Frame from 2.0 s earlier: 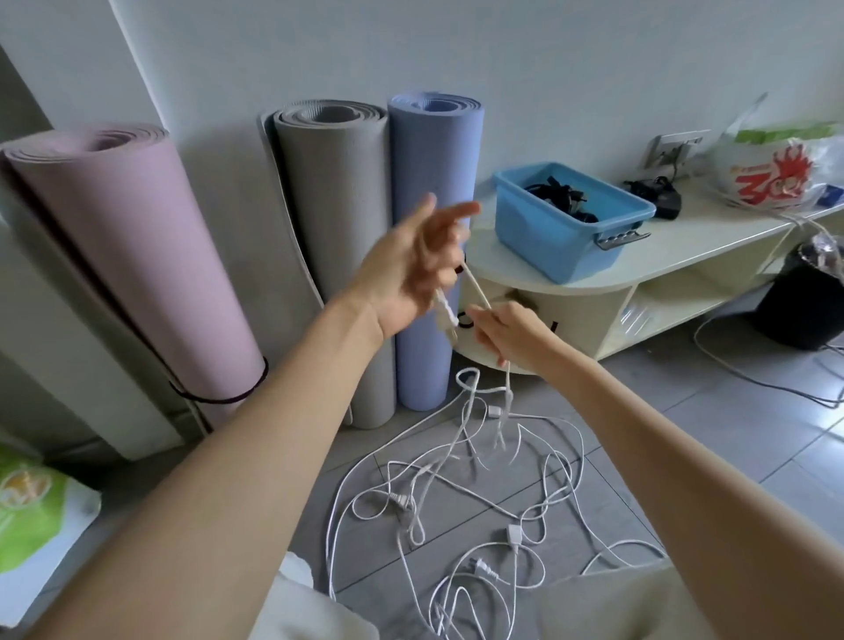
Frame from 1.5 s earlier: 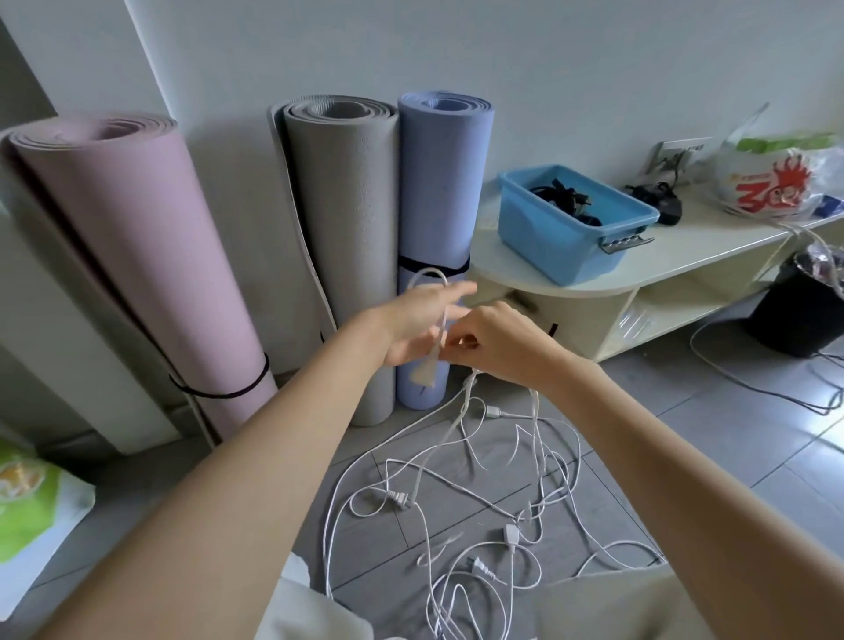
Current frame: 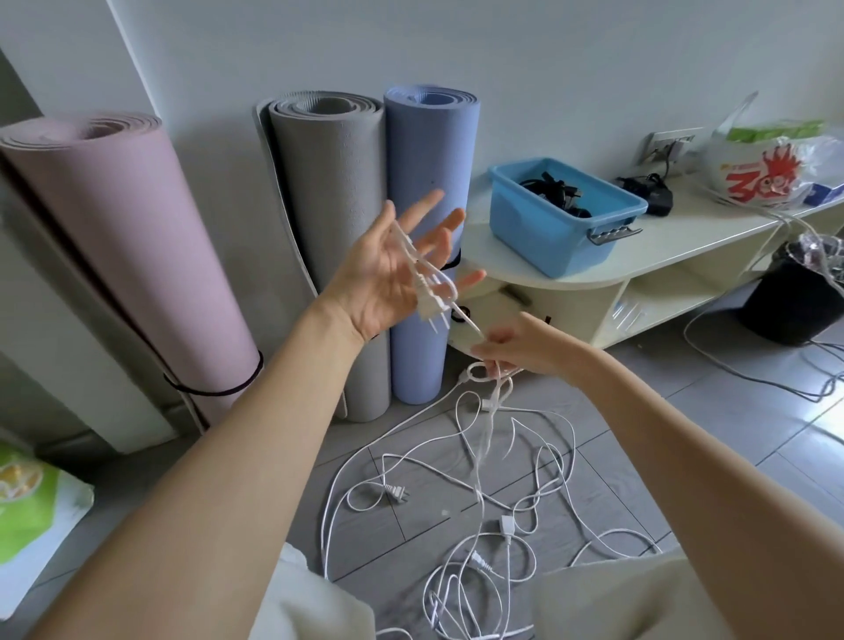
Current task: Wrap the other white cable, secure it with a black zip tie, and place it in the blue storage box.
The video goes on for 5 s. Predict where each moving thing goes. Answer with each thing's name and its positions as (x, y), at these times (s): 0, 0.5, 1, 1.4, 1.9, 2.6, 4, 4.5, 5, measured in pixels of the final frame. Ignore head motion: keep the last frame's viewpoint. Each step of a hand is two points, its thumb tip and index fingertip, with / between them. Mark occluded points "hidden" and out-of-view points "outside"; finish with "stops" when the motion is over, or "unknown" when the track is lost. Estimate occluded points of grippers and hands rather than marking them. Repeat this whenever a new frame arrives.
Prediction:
white power cable: (451, 303) (440, 327) (493, 304) (500, 285) (471, 283) (458, 300) (493, 301) (473, 293) (420, 326)
left hand: (403, 201)/(454, 197) (422, 241)/(425, 254) (479, 295)/(495, 331) (418, 267)/(422, 280) (325, 322)/(314, 311) (465, 277)/(498, 311) (418, 319)/(421, 356) (416, 266)/(442, 291) (352, 227)/(381, 224)
right hand: (473, 351)/(490, 371) (452, 339)/(475, 351) (500, 301)/(514, 295) (489, 298)/(495, 286) (607, 225)/(615, 225) (482, 266)/(479, 294) (649, 205)/(643, 253) (497, 245)/(507, 269) (463, 324)/(482, 341)

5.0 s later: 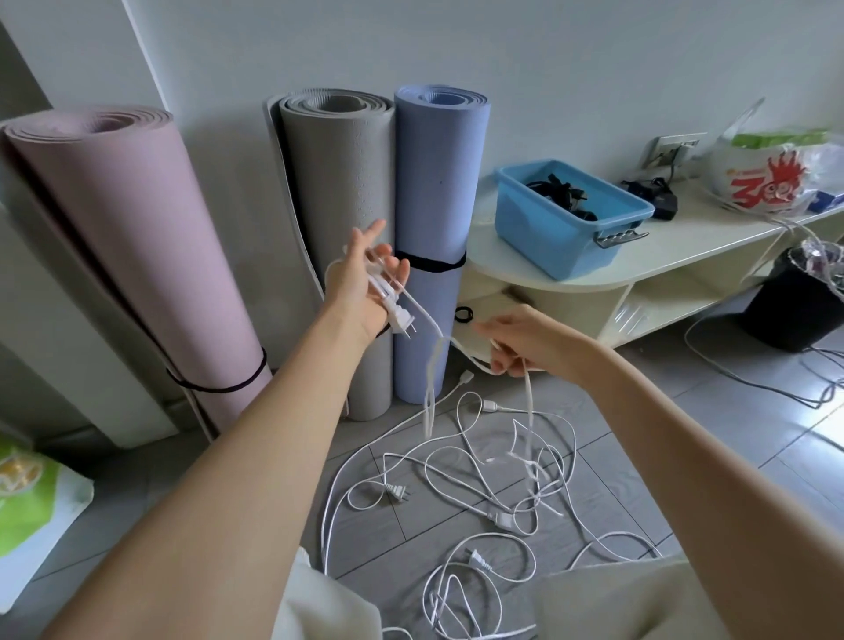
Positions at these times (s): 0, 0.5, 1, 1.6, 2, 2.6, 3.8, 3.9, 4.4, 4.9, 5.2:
white power cable: (429, 327) (434, 316) (424, 292) (408, 278) (455, 314) (458, 314) (470, 337) (464, 334) (485, 289) (463, 327) (483, 317)
left hand: (362, 226)/(391, 224) (410, 216)/(437, 219) (450, 274)/(459, 312) (404, 199)/(394, 175) (489, 291)/(509, 328) (487, 243)/(536, 234) (527, 333)/(581, 319) (520, 315)/(567, 318) (488, 222)/(496, 237) (494, 277)/(513, 299) (523, 276)/(563, 321)
right hand: (471, 325)/(490, 343) (501, 345)/(500, 354) (491, 271)/(486, 284) (451, 350)/(475, 359) (521, 232)/(552, 267) (512, 278)/(513, 300) (493, 250)/(451, 308) (485, 249)/(457, 298) (491, 255)/(488, 280) (506, 257)/(528, 300) (513, 259)/(531, 291)

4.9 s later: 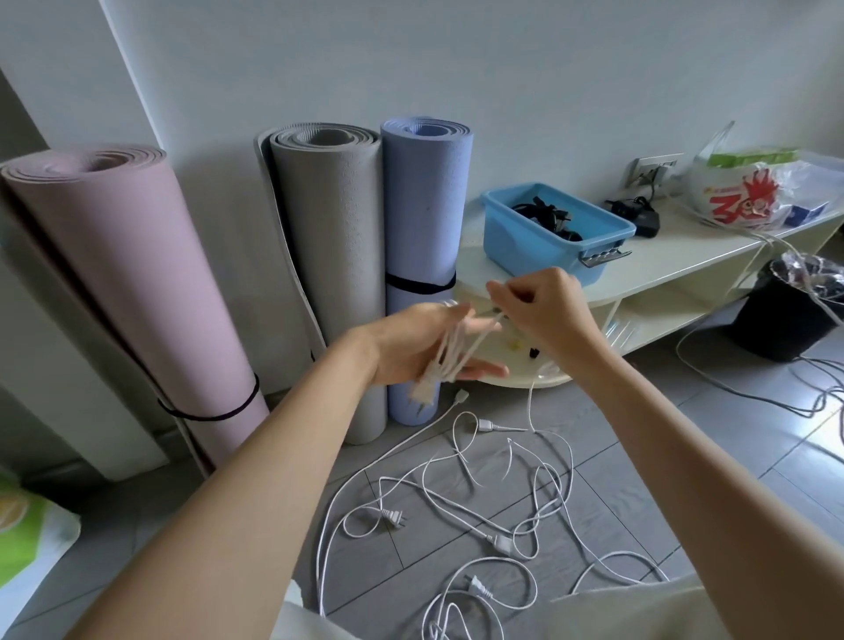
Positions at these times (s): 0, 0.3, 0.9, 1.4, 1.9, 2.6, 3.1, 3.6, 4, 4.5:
white power cable: (451, 350) (470, 340) (425, 284) (428, 334) (456, 303) (398, 293) (401, 324) (497, 324) (396, 281) (457, 368)
left hand: (480, 301)/(499, 321) (507, 300)/(546, 343) (438, 245)/(428, 230) (452, 317)/(457, 344) (450, 232)/(448, 253) (372, 242)/(365, 254) (402, 283)/(416, 295) (530, 269)/(532, 319) (365, 215)/(386, 242) (523, 306)/(492, 372)
right hand: (491, 281)/(514, 322) (498, 282)/(516, 313) (456, 361)/(464, 365) (494, 311)/(499, 309) (478, 314)/(481, 331) (513, 273)/(519, 302) (477, 260)/(491, 281) (537, 257)/(544, 284) (475, 321)/(516, 354) (528, 255)/(562, 295)

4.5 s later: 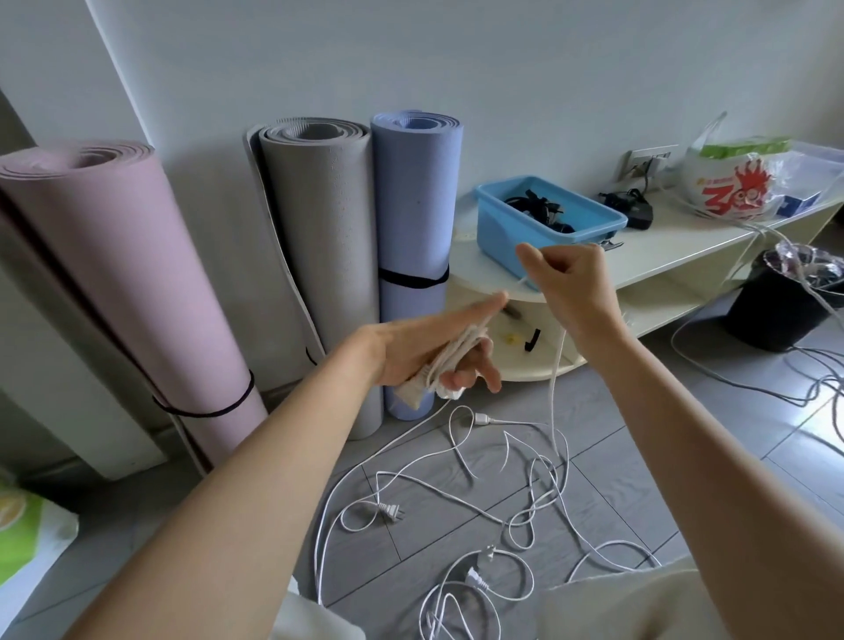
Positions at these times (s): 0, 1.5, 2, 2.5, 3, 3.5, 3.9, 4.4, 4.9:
white power cable: (448, 359) (469, 301) (375, 319) (473, 352) (414, 285) (429, 328) (448, 389) (445, 350) (466, 343)
left hand: (512, 296)/(482, 362) (480, 243)/(505, 261) (421, 262)/(423, 306) (502, 325)/(503, 352) (393, 219)/(394, 254) (440, 237)/(485, 308) (481, 389)/(477, 379) (454, 321)/(462, 319) (485, 339)/(481, 339)
right hand: (518, 246)/(551, 284) (484, 343)/(491, 373) (474, 317)/(502, 351) (506, 280)/(521, 312) (457, 330)/(462, 360) (438, 311)/(439, 291) (416, 331)/(434, 328) (434, 286)/(429, 323) (472, 295)/(474, 321)

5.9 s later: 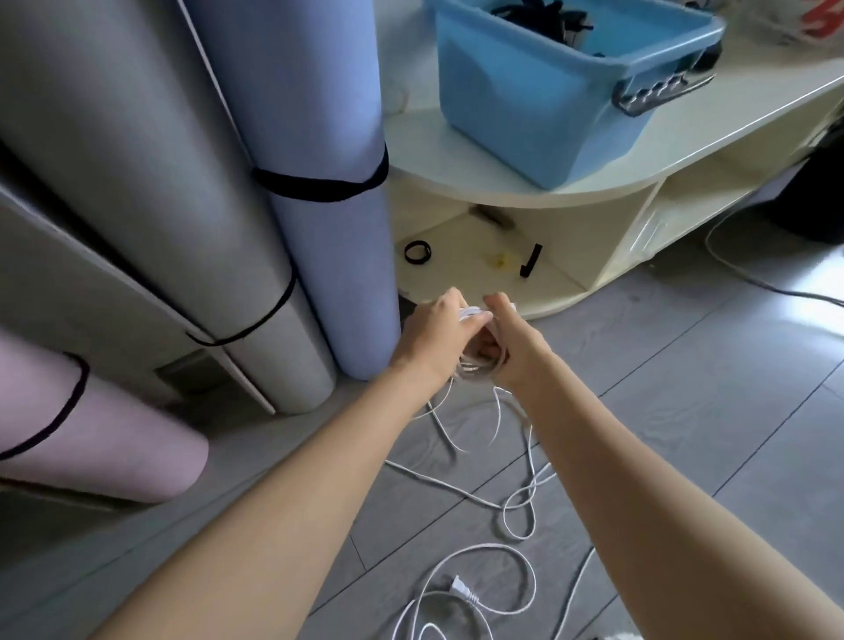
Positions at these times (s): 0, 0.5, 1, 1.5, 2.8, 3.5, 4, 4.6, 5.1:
white power cable: (477, 343) (467, 337) (445, 342) (417, 339) (406, 448) (430, 421) (468, 386) (445, 419) (426, 434)
black cable tie strap: (530, 260) (530, 260) (510, 276) (411, 288) (364, 386) (385, 402) (498, 284) (489, 296) (473, 363)
left hand: (489, 305)/(464, 312) (473, 307)/(458, 319) (445, 305)/(435, 323) (432, 231)/(400, 291) (429, 395)/(389, 381) (458, 380)/(418, 344) (449, 314)/(449, 301) (436, 339)/(443, 327) (437, 353)/(439, 300)
right hand: (470, 294)/(472, 320) (511, 296)/(502, 303) (511, 275)/(499, 267) (429, 215)/(415, 193) (354, 348)/(435, 427) (399, 340)/(399, 356) (448, 283)/(448, 290) (456, 281)/(447, 297) (439, 297)/(432, 322)

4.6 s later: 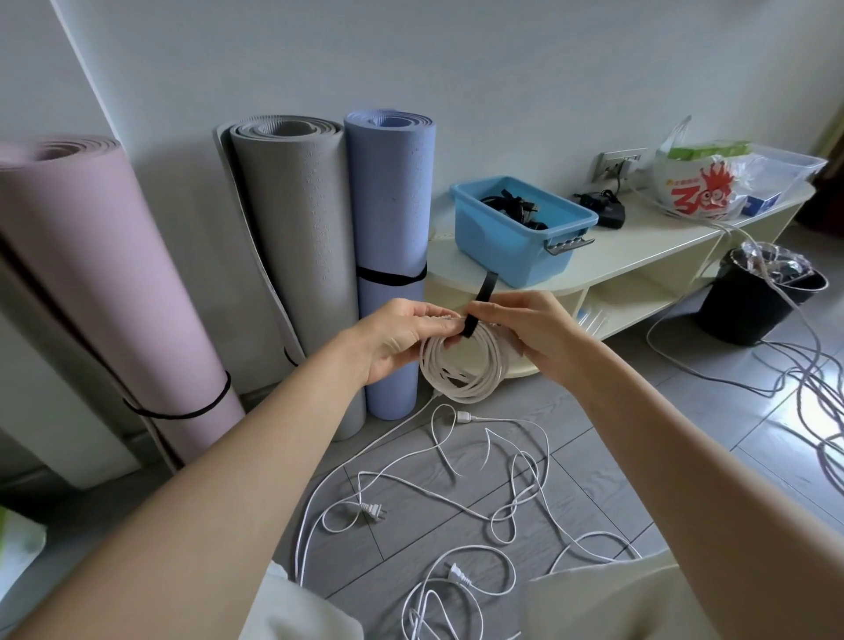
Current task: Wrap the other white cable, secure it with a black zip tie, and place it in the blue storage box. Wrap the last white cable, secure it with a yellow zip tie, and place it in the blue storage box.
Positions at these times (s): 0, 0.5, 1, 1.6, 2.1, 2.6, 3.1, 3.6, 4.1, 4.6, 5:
white power cable: (463, 362) (457, 359) (466, 372) (466, 366) (450, 350) (453, 338) (450, 329) (467, 343) (450, 338) (474, 298) (532, 192)
black cable tie strap: (480, 302) (475, 314) (483, 339) (483, 334) (453, 325) (452, 306) (444, 291) (467, 308) (454, 302) (481, 269) (555, 177)
left hand: (461, 327)/(464, 322) (463, 325)/(465, 307) (475, 346)/(476, 321) (477, 339)/(479, 319) (454, 317)/(446, 303) (448, 307)/(439, 291) (442, 297)/(424, 285) (461, 313)/(455, 298) (450, 311)/(443, 298) (479, 269)/(473, 258) (500, 219)/(494, 206)
right hand: (469, 307)/(464, 317) (462, 314)/(461, 317) (475, 337)/(473, 343) (467, 330)/(463, 334) (448, 343)/(444, 322) (453, 334)/(444, 287) (434, 304)/(442, 293) (459, 290)/(474, 292) (449, 308)/(445, 291) (477, 279)/(481, 262) (565, 179)/(568, 174)

